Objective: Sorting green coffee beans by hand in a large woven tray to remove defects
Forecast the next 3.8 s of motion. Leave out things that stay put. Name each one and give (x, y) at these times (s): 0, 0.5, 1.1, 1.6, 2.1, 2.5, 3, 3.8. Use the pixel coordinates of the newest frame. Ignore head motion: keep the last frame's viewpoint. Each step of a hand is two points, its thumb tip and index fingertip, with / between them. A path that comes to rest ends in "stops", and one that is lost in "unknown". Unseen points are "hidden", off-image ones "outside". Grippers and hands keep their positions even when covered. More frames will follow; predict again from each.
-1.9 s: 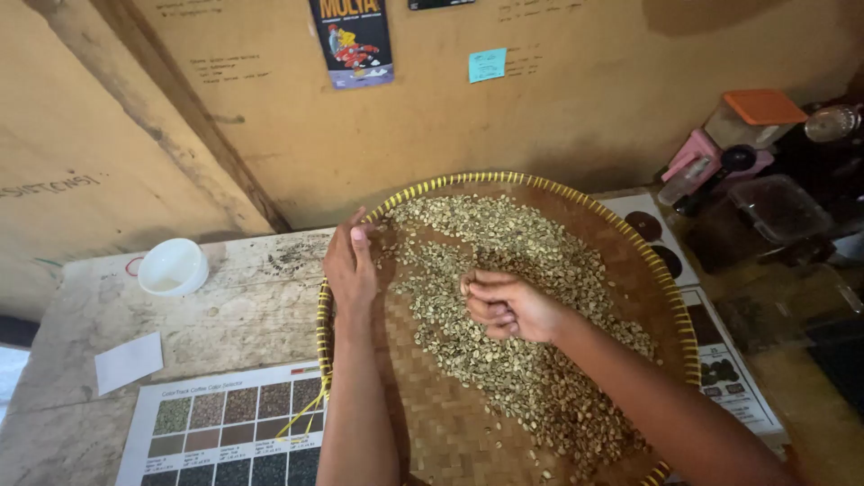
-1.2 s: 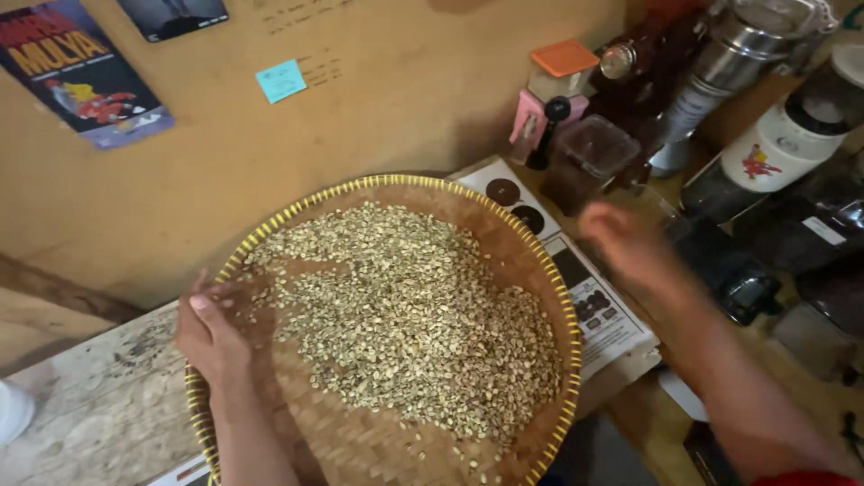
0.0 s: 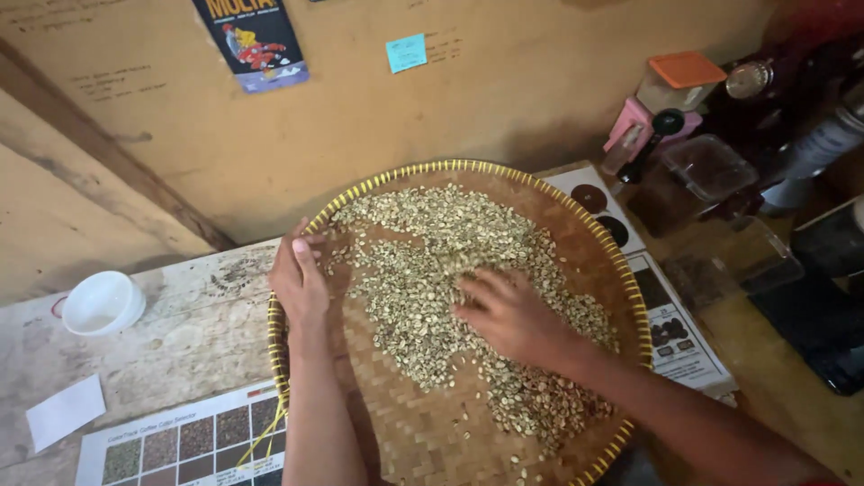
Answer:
right hand: (467, 319)/(456, 310) (514, 400)/(503, 397) (481, 398)/(463, 400) (541, 401)/(545, 410) (517, 441)/(497, 435) (545, 454)/(507, 436) (514, 436)/(510, 430) (524, 460)/(513, 457)

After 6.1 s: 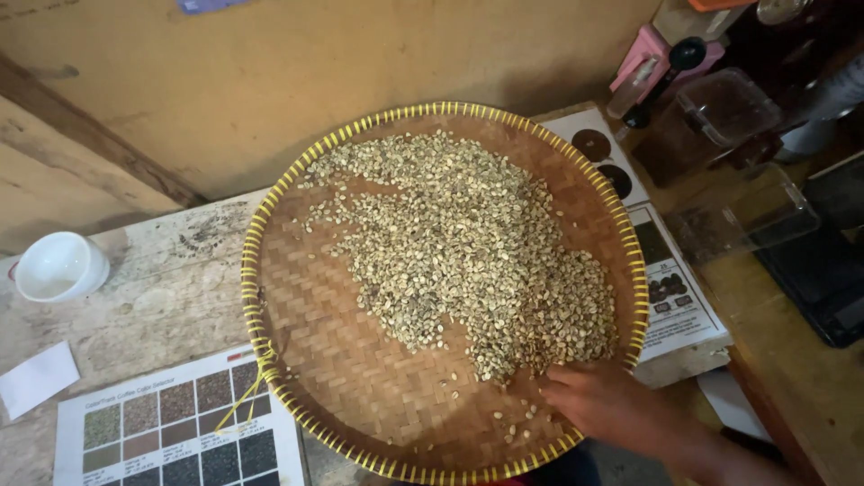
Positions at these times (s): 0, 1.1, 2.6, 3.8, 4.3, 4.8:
left hand: outside (355, 204)/(357, 192) (317, 196)/(322, 179) (237, 202)/(244, 183) (236, 200)/(248, 185) (227, 203)/(238, 183)
right hand: (567, 406)/(545, 400) (776, 214)/(761, 202) (390, 404)/(356, 378) (322, 349)/(309, 317) (369, 421)/(342, 374) (352, 404)/(326, 376)

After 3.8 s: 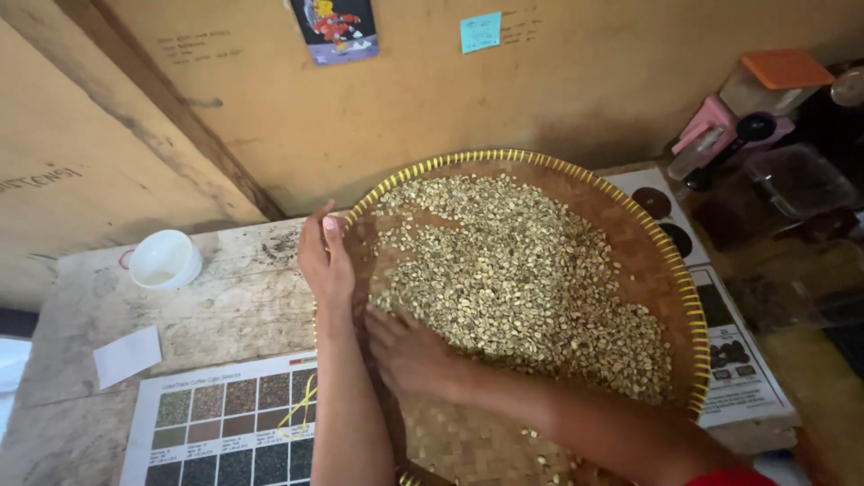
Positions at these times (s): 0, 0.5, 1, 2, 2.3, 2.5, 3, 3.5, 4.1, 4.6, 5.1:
pile of green coffee beans: (510, 286) (516, 287) (520, 287) (511, 296) (516, 295) (520, 302) (516, 295) stops
right hand: (377, 367)/(366, 336) (419, 444)/(395, 394) (398, 426)/(374, 394) (520, 288)/(517, 257) (509, 338)/(494, 307) (510, 366)/(493, 334) (509, 381)/(494, 365) (501, 426)/(489, 416) (499, 417)/(491, 414) (533, 403)/(536, 411) (509, 437)/(497, 429)

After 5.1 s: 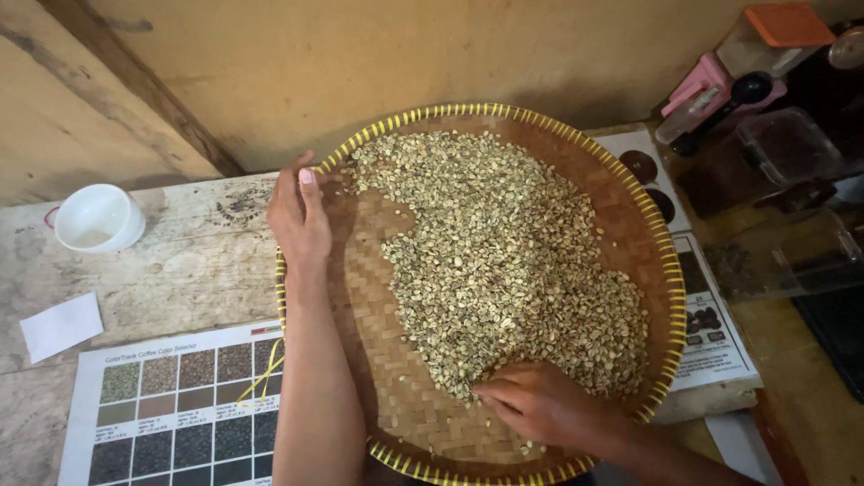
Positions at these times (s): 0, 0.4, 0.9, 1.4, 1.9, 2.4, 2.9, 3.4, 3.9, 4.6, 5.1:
pile of green coffee beans: (494, 257) (494, 257) (494, 257) (494, 257) (494, 257) (500, 260) (503, 259) (502, 261) (516, 269) (519, 271) (502, 263)
left hand: (304, 176)/(311, 157) (303, 176)/(310, 156) (302, 175)/(312, 156) (304, 177)/(312, 157) (306, 176)/(313, 157) (455, 226)/(451, 191) (477, 240)/(472, 212) (477, 238)/(472, 211) (473, 231)/(469, 206) (552, 291)/(561, 257) (476, 266)/(486, 241)
right hand: (488, 403)/(476, 395) (495, 409)/(474, 387) (495, 412)/(474, 389) (498, 380)/(498, 390) (499, 406)/(488, 401) (500, 407)/(484, 404) (498, 399)/(498, 416) (476, 422)/(447, 396) (477, 410)/(476, 402) (789, 240)/(770, 231) (523, 344)/(499, 315)

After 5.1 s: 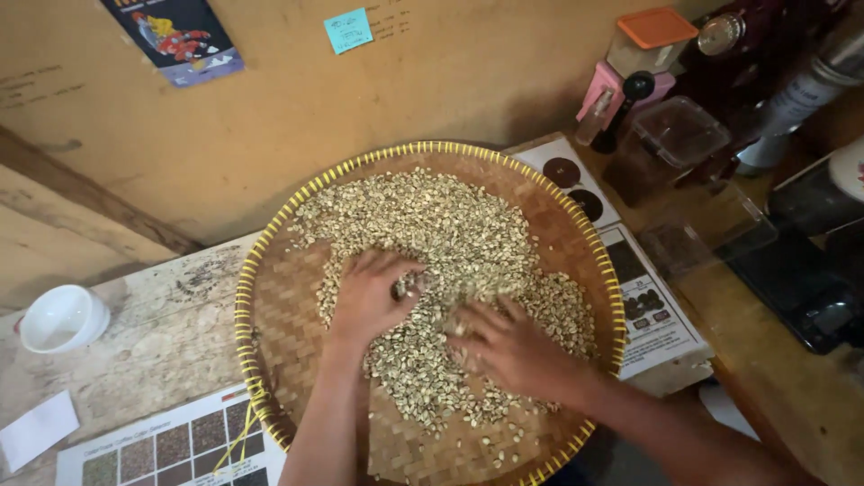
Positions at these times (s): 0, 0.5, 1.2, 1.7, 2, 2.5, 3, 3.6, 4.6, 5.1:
left hand: (419, 294)/(423, 269) (406, 275)/(400, 245) (449, 323)/(452, 300) (413, 288)/(411, 272) (407, 276)/(412, 267) (350, 250)/(340, 226) (439, 285)/(435, 267) (433, 358)/(427, 328) (385, 304)/(370, 284) (425, 331)/(429, 319)
right hand: (471, 360)/(443, 337) (438, 283)/(430, 269) (477, 240)/(471, 238) (470, 252)/(463, 250) (429, 435)/(411, 419) (416, 351)/(399, 331) (486, 287)/(477, 284) (508, 314)/(505, 279) (451, 323)/(442, 306) (460, 316)/(444, 300)

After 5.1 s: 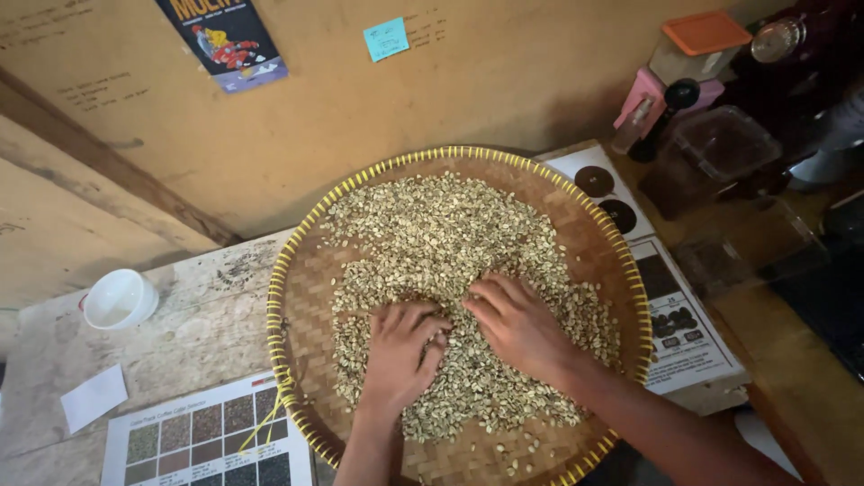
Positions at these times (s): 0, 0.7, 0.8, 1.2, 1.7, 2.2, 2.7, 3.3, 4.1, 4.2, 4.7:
left hand: (443, 333)/(448, 322) (430, 340)/(433, 318) (410, 328)/(414, 310) (401, 312)/(383, 288) (418, 318)/(415, 300) (419, 312)/(412, 285) (404, 327)/(402, 309) stops
right hand: (479, 321)/(464, 304) (488, 323)/(473, 309) (472, 357)/(457, 341) (489, 301)/(478, 286) (469, 273)/(461, 249) (452, 337)/(443, 337) (474, 277)/(464, 271) (448, 317)/(443, 316) (460, 261)/(453, 260) (462, 255)/(458, 254) (464, 261)/(463, 259)

